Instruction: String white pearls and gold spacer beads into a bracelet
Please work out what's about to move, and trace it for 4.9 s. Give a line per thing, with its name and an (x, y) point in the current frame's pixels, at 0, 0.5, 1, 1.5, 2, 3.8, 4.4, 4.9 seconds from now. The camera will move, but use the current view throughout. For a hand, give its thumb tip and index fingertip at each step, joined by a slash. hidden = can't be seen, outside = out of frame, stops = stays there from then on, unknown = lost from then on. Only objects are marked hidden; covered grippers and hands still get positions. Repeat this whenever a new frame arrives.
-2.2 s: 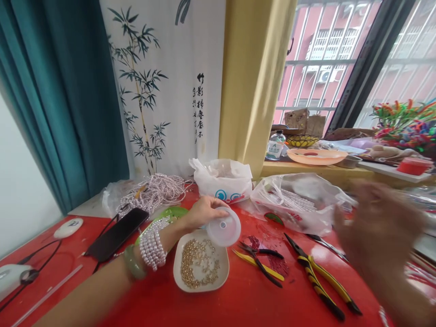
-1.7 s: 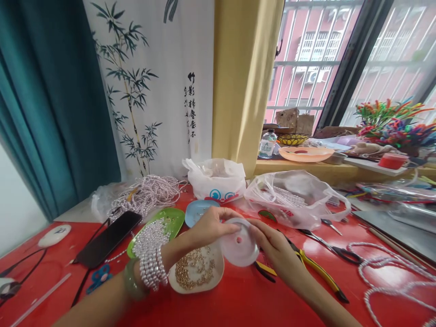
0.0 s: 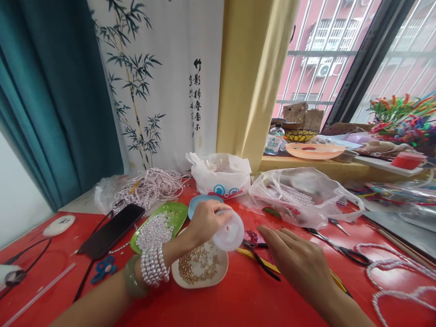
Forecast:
translucent spool of beading thread: (228, 230) (234, 223) (246, 217) stops
left hand: (231, 213)/(235, 214) (235, 210)/(236, 210) (249, 199)/(249, 199) (240, 203)/(242, 203) (208, 214)/(210, 218) (198, 214)/(198, 217) (205, 226)/(207, 229) (199, 224)/(201, 229)

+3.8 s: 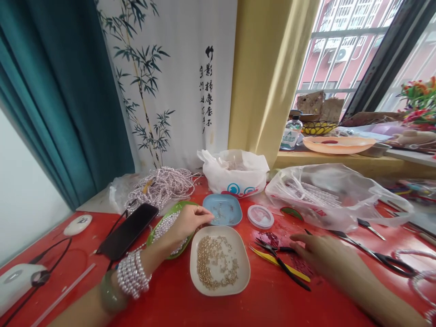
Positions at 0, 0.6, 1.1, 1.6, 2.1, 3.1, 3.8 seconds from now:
clear bracelet thread with beads: hidden (224, 228) (226, 231) (228, 236) (232, 238) stops
left hand: (215, 216)/(214, 219) (224, 229)/(225, 232) (216, 226)/(218, 231) (218, 233)/(215, 241) (225, 232)/(224, 233) (226, 234)/(226, 233) (229, 239)/(230, 237)
right hand: (292, 242)/(293, 247) (229, 232)/(226, 229) (236, 234)/(235, 243) (237, 238)/(236, 245) (236, 242)/(237, 250) (237, 244)/(236, 252) (234, 237)/(233, 245)

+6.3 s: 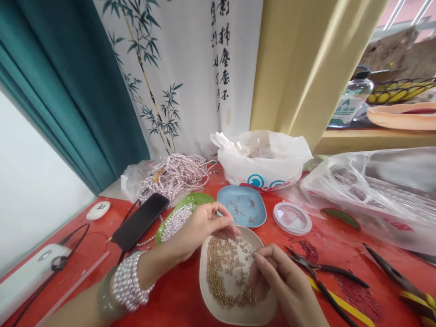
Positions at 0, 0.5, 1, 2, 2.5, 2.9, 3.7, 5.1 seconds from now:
left hand: (234, 217)/(229, 220) (233, 217)/(228, 224) (232, 216)/(229, 225) (224, 229)/(225, 231) (199, 202)/(200, 203) (201, 200)/(202, 202) (246, 200)/(252, 202) (249, 212)/(248, 212)

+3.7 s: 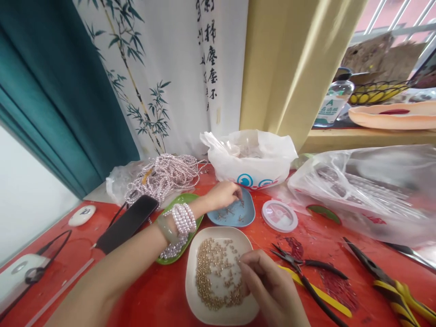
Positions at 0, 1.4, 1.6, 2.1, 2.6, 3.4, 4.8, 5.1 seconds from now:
left hand: (236, 199)/(242, 200) (237, 210)/(237, 211) (231, 218)/(230, 216) (226, 207)/(226, 206) (237, 204)/(240, 203) (240, 203)/(240, 204) (236, 237)/(233, 237) (236, 239)/(233, 237)
right hand: (240, 260)/(239, 275) (242, 255)/(241, 269) (243, 255)/(242, 269) (243, 254)/(242, 268) (242, 255)/(241, 270) (243, 254)/(242, 270) stops

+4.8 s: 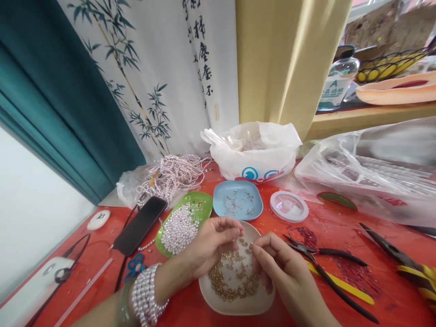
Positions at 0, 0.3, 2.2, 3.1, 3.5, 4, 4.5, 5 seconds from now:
left hand: (244, 230)/(241, 229) (244, 232)/(241, 230) (200, 195)/(201, 197) (226, 204)/(225, 212) (227, 204)/(225, 213) (231, 207)/(226, 215) (236, 228)/(234, 224) (257, 247)/(249, 244)
right hand: (251, 243)/(255, 259) (251, 243)/(256, 259) (249, 243)/(253, 255) (249, 242)/(254, 258) (249, 243)/(254, 258) (247, 243)/(252, 258) (253, 238)/(256, 252) (252, 242)/(249, 248)

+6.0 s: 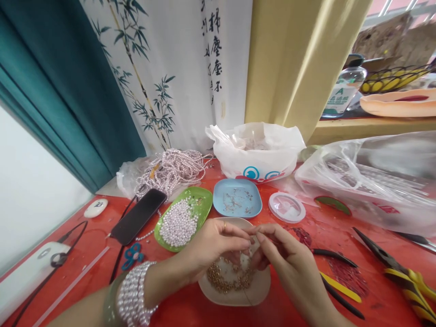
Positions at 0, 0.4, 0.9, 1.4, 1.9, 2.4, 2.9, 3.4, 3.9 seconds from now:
left hand: (252, 244)/(255, 245) (252, 243)/(253, 249) (249, 242)/(247, 247) (248, 245)/(247, 246) (245, 244)/(246, 244) (244, 243)/(246, 244) (244, 241)/(247, 241) (248, 241)/(250, 238) (246, 239)/(248, 243)
right hand: (255, 233)/(250, 236) (254, 237)/(251, 245) (259, 251)/(245, 237) (258, 253)/(248, 249) (256, 250)/(252, 252) (258, 249)/(254, 257) (258, 249)/(258, 262) (261, 245)/(254, 254) (261, 246)/(254, 255)

